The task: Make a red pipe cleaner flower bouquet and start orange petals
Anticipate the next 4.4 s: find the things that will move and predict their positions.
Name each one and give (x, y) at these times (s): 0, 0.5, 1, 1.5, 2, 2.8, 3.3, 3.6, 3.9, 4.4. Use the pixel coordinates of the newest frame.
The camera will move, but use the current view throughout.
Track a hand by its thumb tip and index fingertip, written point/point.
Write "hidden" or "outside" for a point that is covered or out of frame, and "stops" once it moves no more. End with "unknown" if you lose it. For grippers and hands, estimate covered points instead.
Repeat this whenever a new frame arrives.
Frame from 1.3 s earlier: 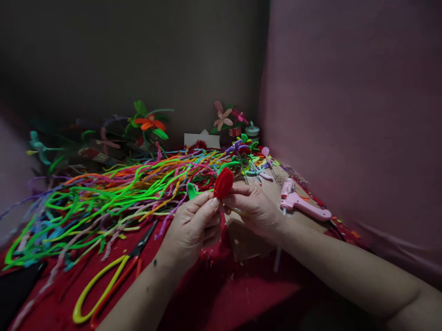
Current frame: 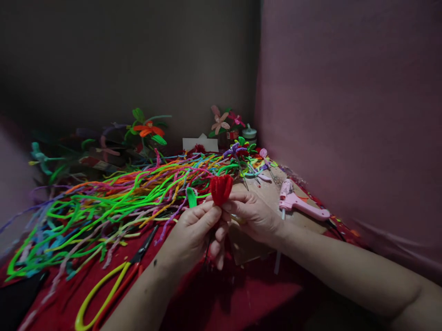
red pipe cleaner flower: (221, 192) (226, 190) (229, 192) (227, 188) (233, 194) (229, 189) (230, 189) (224, 205) (225, 216) (227, 234)
small yellowish tape roll: (235, 219) (237, 214) (238, 217) (238, 216) (242, 221) (239, 220) (245, 219) (242, 231) (244, 236) (244, 245)
left hand: (224, 207)/(228, 223) (224, 208)/(223, 219) (225, 210)/(228, 221) (224, 209)/(225, 218) (226, 220)/(230, 235) (225, 209)/(228, 220) (211, 191)/(204, 185) (221, 196)/(217, 184) (222, 211)/(220, 215) (225, 220)/(225, 229)
right hand: (225, 204)/(216, 209) (228, 205)/(219, 203) (230, 208)/(219, 202) (224, 203)/(220, 201) (235, 219)/(224, 214) (227, 209)/(212, 205) (231, 208)/(220, 214) (230, 229)/(218, 235) (234, 232)/(224, 244) (236, 244)/(226, 260)

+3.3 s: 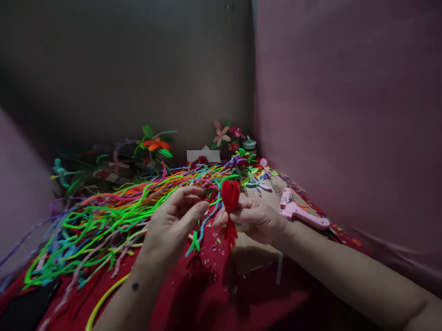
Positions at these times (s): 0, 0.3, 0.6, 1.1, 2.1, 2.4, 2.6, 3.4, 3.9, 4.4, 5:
red pipe cleaner flower: (230, 200) (225, 214) (226, 225) (228, 242) (224, 224) (226, 208) (233, 193) (232, 194) (231, 197) (226, 201) (226, 203)
small yellowish tape roll: (244, 227) (242, 238) (244, 244) (245, 252) (243, 241) (242, 231) (240, 217) (239, 223) (237, 226) hidden hidden
left hand: (213, 201)/(207, 195) (222, 206)/(218, 195) (223, 220)/(221, 224) (226, 228)/(226, 236) (227, 209)/(226, 206) (209, 189)/(210, 193) (220, 209)/(215, 209) (229, 213)/(227, 217) (229, 219)/(231, 221) (225, 224)/(225, 231) (225, 228)/(229, 239)
right hand: (232, 217)/(222, 222) (230, 236)/(220, 242) (235, 240)/(225, 251) (236, 251)/(228, 266) (229, 240)/(221, 245) (227, 225)/(218, 230) (229, 207)/(223, 205) (227, 208)/(221, 205) (224, 214)/(218, 210) (222, 218)/(216, 216) (226, 223)/(213, 220)

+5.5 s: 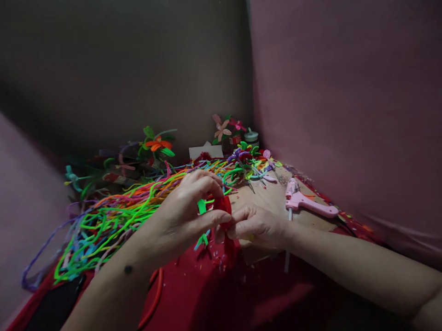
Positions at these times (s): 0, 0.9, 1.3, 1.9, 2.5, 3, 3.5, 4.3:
red pipe cleaner flower: (224, 213) (225, 227) (224, 223) (222, 223) (231, 241) (230, 242) (230, 237) (227, 229)
left hand: (230, 212)/(225, 211) (229, 229)/(227, 237) (226, 225)/(231, 223) (231, 220)/(234, 209) (234, 263)/(239, 246) (231, 267)/(217, 256) (231, 240)/(232, 220) (235, 233)/(249, 222)
right hand: (230, 238)/(219, 241) (236, 243)/(229, 245) (235, 244)/(227, 247) (231, 244)/(218, 245) (238, 263)/(234, 271) (242, 268)/(229, 272) (240, 268)/(227, 268) (233, 256)/(256, 257)

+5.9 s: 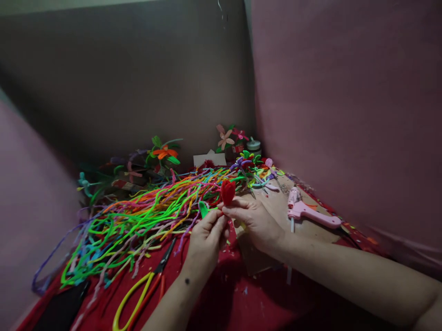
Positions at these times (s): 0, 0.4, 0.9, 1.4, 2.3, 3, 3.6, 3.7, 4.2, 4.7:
red pipe cleaner flower: (228, 195) (225, 212) (231, 199) (226, 200) (230, 206) (232, 201) stops
small yellowish tape roll: (241, 224) (242, 239) (243, 230) (244, 231) (247, 234) (242, 227) stops
left hand: (228, 216)/(231, 221) (225, 240)/(223, 250) (234, 225)/(234, 223) (229, 222)/(230, 224) (225, 231)/(228, 240) (234, 228)/(234, 220) (227, 226)/(231, 230) (227, 223)/(230, 231) (225, 220)/(228, 226) (226, 226)/(231, 235)
right hand: (223, 210)/(219, 209) (223, 237)/(213, 234) (224, 215)/(222, 216) (220, 226)/(215, 221) (227, 231)/(223, 226) (228, 221)/(225, 215) (226, 220)/(222, 216) (225, 221)/(222, 218) (228, 219)/(222, 218) (229, 225)/(225, 217)

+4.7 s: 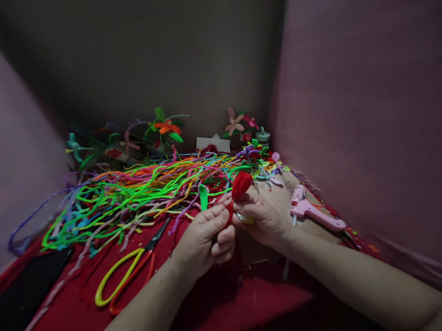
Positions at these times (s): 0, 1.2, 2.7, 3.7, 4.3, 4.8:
red pipe cleaner flower: (240, 188) (240, 189) (231, 183) stops
left hand: (231, 213)/(235, 222) (237, 211)/(238, 219) (224, 208)/(223, 212) unknown
right hand: (234, 211)/(230, 203) (232, 204)/(229, 200) (223, 200)/(221, 198) (227, 204)/(224, 197) (224, 211)/(219, 201) (229, 210)/(221, 203)

